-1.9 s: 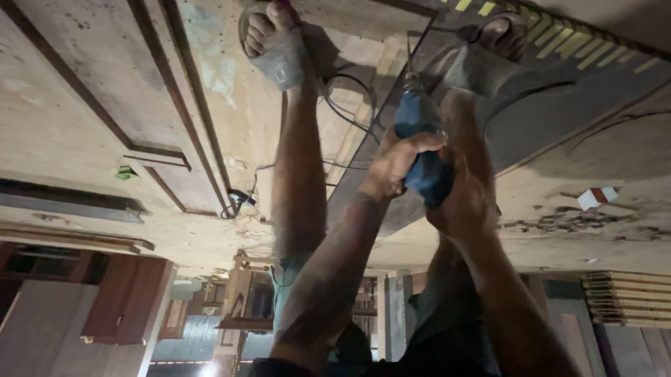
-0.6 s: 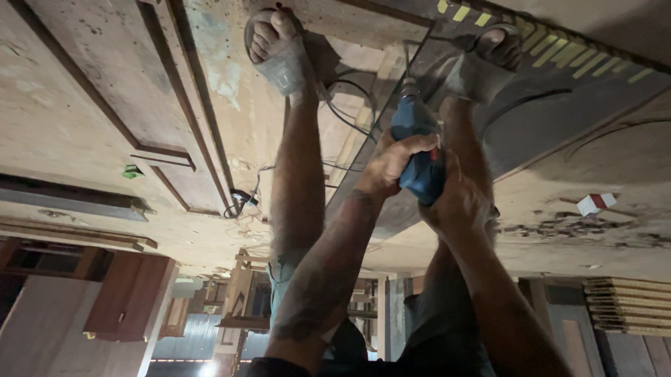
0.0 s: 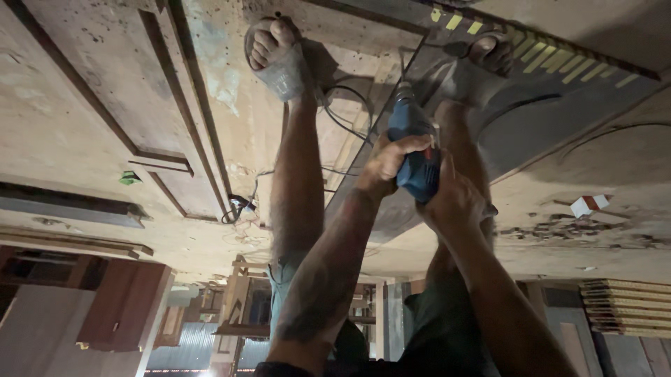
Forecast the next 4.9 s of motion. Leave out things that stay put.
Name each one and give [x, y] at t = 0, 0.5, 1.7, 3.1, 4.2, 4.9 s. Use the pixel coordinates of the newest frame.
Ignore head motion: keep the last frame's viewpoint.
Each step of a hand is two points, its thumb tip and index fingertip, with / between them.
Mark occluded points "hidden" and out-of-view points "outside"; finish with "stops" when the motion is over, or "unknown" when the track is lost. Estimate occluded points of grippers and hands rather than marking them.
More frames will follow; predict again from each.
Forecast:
blue corded electric drill: [413, 145] [414, 141] [412, 136] [418, 127] [419, 133] [422, 134]
left hand: [428, 138]/[427, 144] [424, 135]/[430, 139] [417, 127]/[421, 139] [424, 121]/[426, 134] [425, 122]/[432, 128] [427, 129]/[435, 129]
right hand: [420, 194]/[445, 145] [420, 196]/[449, 146] [420, 191]/[448, 136] [430, 179]/[447, 127] [435, 179]/[451, 125] [437, 174]/[448, 128]

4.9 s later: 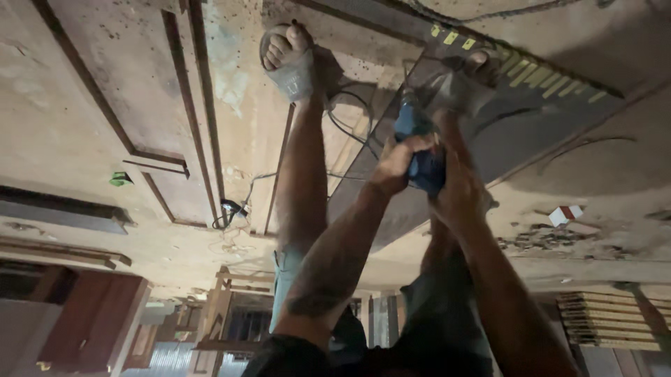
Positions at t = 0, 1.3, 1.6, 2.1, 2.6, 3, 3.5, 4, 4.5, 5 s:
blue corded electric drill: [419, 143] [565, 289] outside outside [277, 290] [209, 313] [253, 310] [253, 151] [191, 67] [191, 38]
left hand: [425, 139]/[432, 140] [219, 236]/[237, 238] [185, 222]/[215, 217] [119, 229]/[137, 223] [48, 214]/[92, 192] [177, 221]/[206, 220] [256, 217]/[272, 214] [216, 82]/[247, 72] [137, 7]/[177, 6] outside
right hand: [431, 181]/[443, 140] [459, 319]/[472, 278] [368, 318]/[375, 267] [280, 362]/[290, 305] [281, 367]/[328, 330] [250, 362]/[261, 335] outside/[283, 338] [296, 221]/[283, 148] [251, 135]/[219, 66] [255, 101]/[226, 36]

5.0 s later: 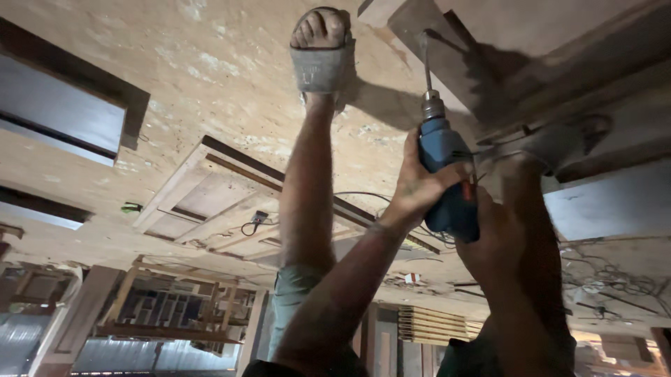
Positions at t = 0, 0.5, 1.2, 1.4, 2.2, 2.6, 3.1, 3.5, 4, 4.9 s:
blue corded electric drill: [447, 176] [449, 172] [450, 169] [449, 170] [444, 165] [438, 166] [453, 160] stops
left hand: [467, 166]/[439, 129] [467, 164]/[439, 124] [456, 161]/[436, 122] [459, 159]/[437, 119] [452, 155]/[428, 121] [412, 145]/[445, 143] [468, 150]/[472, 146] [476, 153]/[480, 155] [476, 155]/[482, 158] [466, 152]/[477, 154]
right hand: [459, 220]/[474, 185] [463, 220]/[480, 183] [458, 221]/[482, 182] [459, 221]/[481, 183] [476, 219]/[475, 176] [466, 216]/[447, 173] [465, 226]/[492, 153] [470, 221]/[495, 162] [467, 224]/[497, 158] [465, 219]/[492, 154]

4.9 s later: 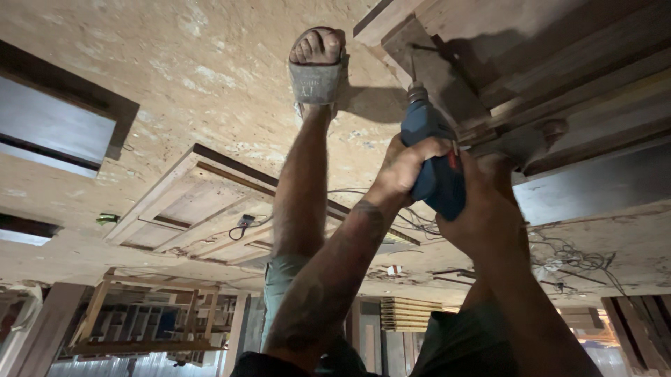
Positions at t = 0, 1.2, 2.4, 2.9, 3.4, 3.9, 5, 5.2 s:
blue corded electric drill: [431, 152] [431, 148] [424, 145] [425, 141] [425, 140] [430, 169] [462, 273] [460, 261]
left hand: [439, 144]/[449, 146] [437, 133]/[444, 134] [426, 132]/[436, 131] [428, 130]/[436, 125] [431, 129]/[439, 126] [439, 155]/[448, 158] [486, 228]/[471, 228] [483, 219]/[461, 204]
right hand: [441, 211]/[463, 145] [444, 206]/[461, 139] [446, 200]/[457, 135] [443, 194]/[456, 132] [441, 195]/[458, 133] [445, 220]/[463, 156] [444, 312]/[478, 283] [450, 287]/[478, 269]

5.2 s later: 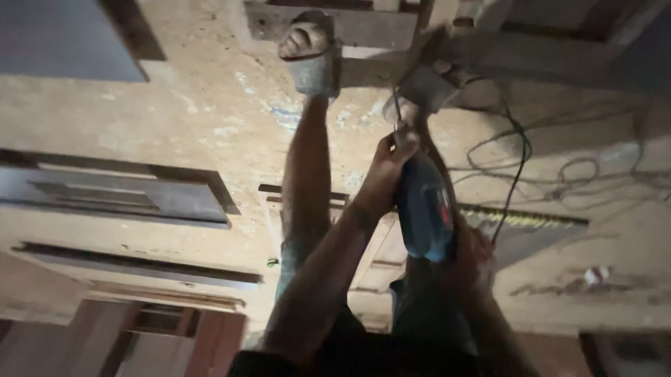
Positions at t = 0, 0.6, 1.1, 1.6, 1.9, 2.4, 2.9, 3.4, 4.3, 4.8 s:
blue corded electric drill: [424, 202] [411, 157] [404, 152] [404, 151] [404, 151] [405, 151] [431, 140] [508, 97] [396, 136] [398, 140]
left hand: [412, 136]/[412, 131] [428, 149]/[387, 110] [420, 144]/[383, 105] [421, 142]/[382, 102] [423, 142]/[383, 102] [423, 141]/[384, 101] [454, 144]/[397, 91] [444, 122]/[414, 100] [412, 130]/[393, 113] [415, 130]/[394, 113]
right hand: [430, 240]/[458, 205] [412, 197]/[442, 171] [409, 193]/[439, 166] [408, 193]/[440, 167] [407, 190]/[440, 165] [407, 191]/[440, 164] [427, 194]/[460, 154] [506, 155]/[521, 132] [398, 197]/[430, 141] [399, 194]/[431, 140]

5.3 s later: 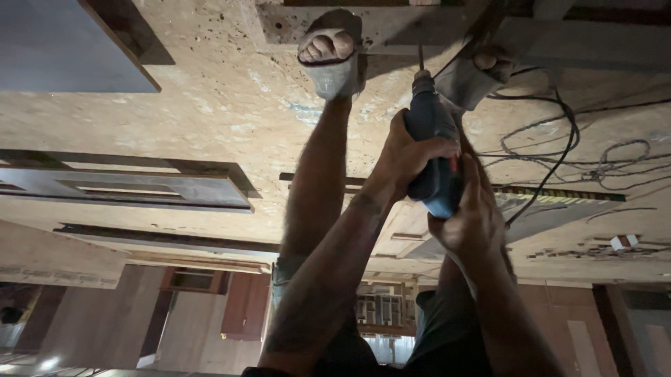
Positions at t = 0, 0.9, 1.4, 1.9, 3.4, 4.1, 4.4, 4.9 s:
blue corded electric drill: [433, 150] [435, 141] [431, 141] [430, 140] [428, 132] stops
left hand: [455, 142]/[431, 118] [452, 134]/[442, 125] [450, 132]/[443, 126] [447, 129]/[441, 122] [442, 119]/[435, 113] [438, 120]/[438, 110] [441, 117]/[437, 106] [440, 120]/[434, 112]
right hand: [434, 203]/[472, 152] [433, 196]/[470, 144] [434, 195]/[464, 139] [434, 186]/[465, 137] [441, 188]/[464, 131] [442, 184]/[465, 130] [434, 174]/[456, 126] [431, 176]/[454, 131]

